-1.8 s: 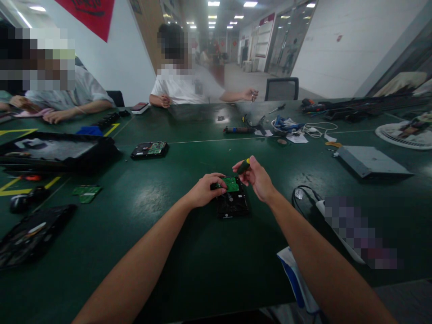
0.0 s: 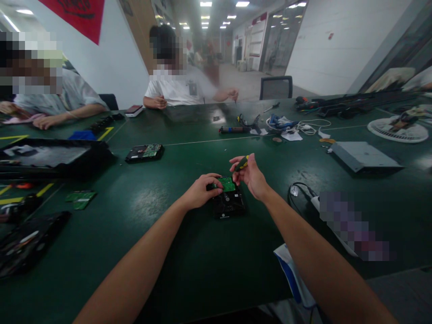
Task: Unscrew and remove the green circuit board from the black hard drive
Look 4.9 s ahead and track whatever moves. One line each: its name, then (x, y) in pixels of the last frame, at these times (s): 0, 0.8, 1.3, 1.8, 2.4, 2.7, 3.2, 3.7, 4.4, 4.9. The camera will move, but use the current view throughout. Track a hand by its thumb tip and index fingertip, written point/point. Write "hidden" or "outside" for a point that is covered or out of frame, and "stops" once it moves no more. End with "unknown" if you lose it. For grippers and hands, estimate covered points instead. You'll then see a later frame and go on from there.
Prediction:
right hand: (252, 153)/(232, 162) (251, 153)/(233, 162) (243, 157)/(234, 166) (253, 151)/(234, 162) (251, 152)/(235, 163) (256, 150)/(236, 164) (245, 156)/(237, 165) stops

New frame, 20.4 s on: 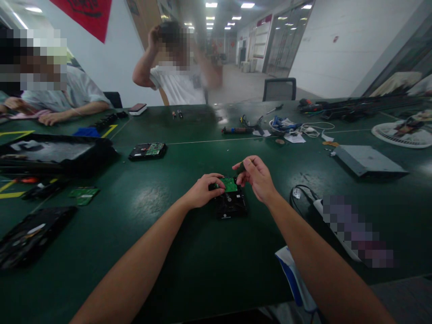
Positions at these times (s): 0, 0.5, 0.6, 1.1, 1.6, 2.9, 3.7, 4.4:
black and yellow screwdriver: (241, 168) (249, 163) (249, 163) (267, 158) (270, 166) (251, 171) (249, 168) (249, 172)
left hand: (222, 191)/(224, 188) (222, 191)/(225, 189) (222, 191)/(224, 189) (223, 191)/(224, 189) (222, 191)/(223, 188) (213, 179)/(212, 174) (213, 180)/(216, 176) (236, 196)/(217, 181)
right hand: (245, 159)/(244, 163) (243, 161)/(241, 158) (240, 163)/(241, 157) (258, 154)/(263, 151) (261, 161)/(261, 161) (245, 171)/(248, 172) (248, 166)/(247, 166) (245, 172)/(246, 169)

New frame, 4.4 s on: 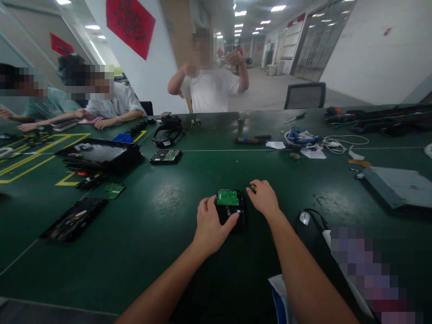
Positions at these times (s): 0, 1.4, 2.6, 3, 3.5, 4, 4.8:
black hard drive with green circuit board: (229, 208) (210, 202) (218, 203) (221, 204) stops
black and yellow screwdriver: (253, 188) hidden (248, 193) (246, 193) (241, 195) stops
left hand: (234, 213)/(218, 195) (209, 219)/(201, 187) (220, 223)/(219, 202) (219, 224)/(221, 201) (220, 218)/(221, 198) stops
right hand: (249, 187)/(251, 184) (247, 189)/(247, 189) (247, 193)/(249, 192) (245, 193)/(246, 193) (236, 194)/(235, 195) stops

